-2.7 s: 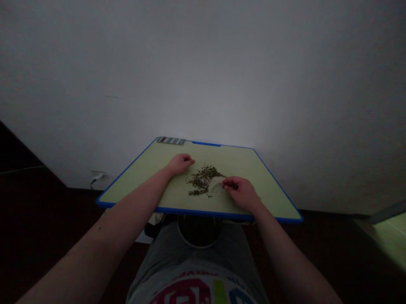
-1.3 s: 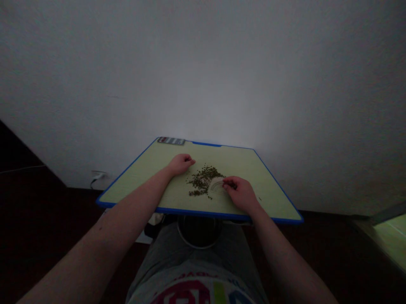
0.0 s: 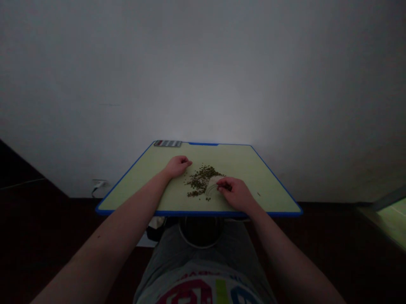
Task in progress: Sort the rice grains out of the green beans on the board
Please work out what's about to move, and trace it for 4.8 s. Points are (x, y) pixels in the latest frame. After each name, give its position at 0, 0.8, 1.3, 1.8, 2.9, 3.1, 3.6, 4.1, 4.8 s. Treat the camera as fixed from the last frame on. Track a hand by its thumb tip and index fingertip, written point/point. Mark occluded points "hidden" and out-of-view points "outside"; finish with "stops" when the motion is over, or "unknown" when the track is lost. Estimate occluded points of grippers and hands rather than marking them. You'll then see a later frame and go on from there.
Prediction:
clear plastic protractor: (212, 188) (214, 194) (209, 197) (210, 192) (207, 200) (213, 200) (214, 196) (221, 200) (220, 201)
right hand: (221, 188)/(217, 184) (222, 194)/(218, 190) (216, 197)/(212, 193) (219, 191)/(214, 187) (214, 198)/(210, 195) (221, 197)/(217, 194) (222, 194)/(218, 190) (228, 198)/(224, 194) (227, 200)/(224, 195)

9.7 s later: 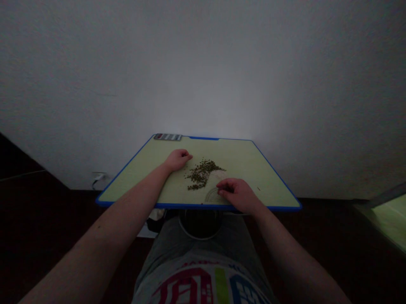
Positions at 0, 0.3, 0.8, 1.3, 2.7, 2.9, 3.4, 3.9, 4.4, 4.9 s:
clear plastic protractor: (213, 194) (209, 195) (211, 196) (211, 188) (222, 179) (221, 177) (219, 178) (217, 177) (215, 181) (213, 179)
right hand: (220, 192)/(217, 188) (216, 193)/(212, 189) (222, 201)/(214, 199) (213, 204)/(206, 199) (231, 182)/(227, 179) (230, 180)/(226, 177) (227, 182)/(223, 178) (225, 181)/(221, 178) (223, 183)/(219, 180) (222, 181)/(217, 178)

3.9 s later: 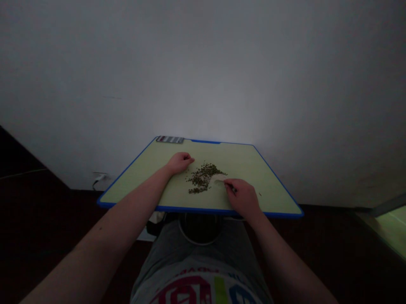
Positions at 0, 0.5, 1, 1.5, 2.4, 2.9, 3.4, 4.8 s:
clear plastic protractor: (219, 182) (217, 185) (216, 183) (216, 186) (211, 191) (215, 192) (216, 199) (205, 194)
right hand: (228, 186)/(223, 182) (226, 188)/(221, 184) (225, 185)/(220, 182) (225, 187)/(220, 184) (222, 191)/(217, 188) (224, 191)/(220, 186) (225, 197)/(220, 193) (214, 193)/(209, 188)

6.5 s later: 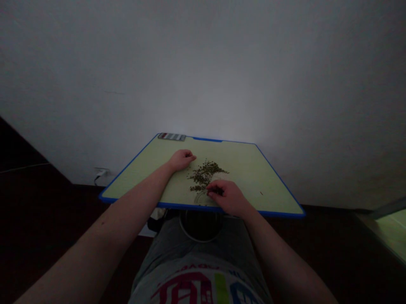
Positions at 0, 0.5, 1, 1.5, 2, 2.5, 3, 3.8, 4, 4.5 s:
clear plastic protractor: (202, 196) (208, 197) (214, 190) (208, 181) (200, 189) (205, 195) (212, 197) (201, 199) (208, 201) (220, 183)
right hand: (211, 194)/(206, 190) (217, 195)/(213, 191) (224, 190)/(221, 186) (217, 184)/(213, 180) (209, 188)/(204, 184) (213, 194)/(210, 190) (221, 195)/(218, 191) (208, 196)/(202, 194) (217, 197)/(213, 195) (227, 184)/(225, 180)

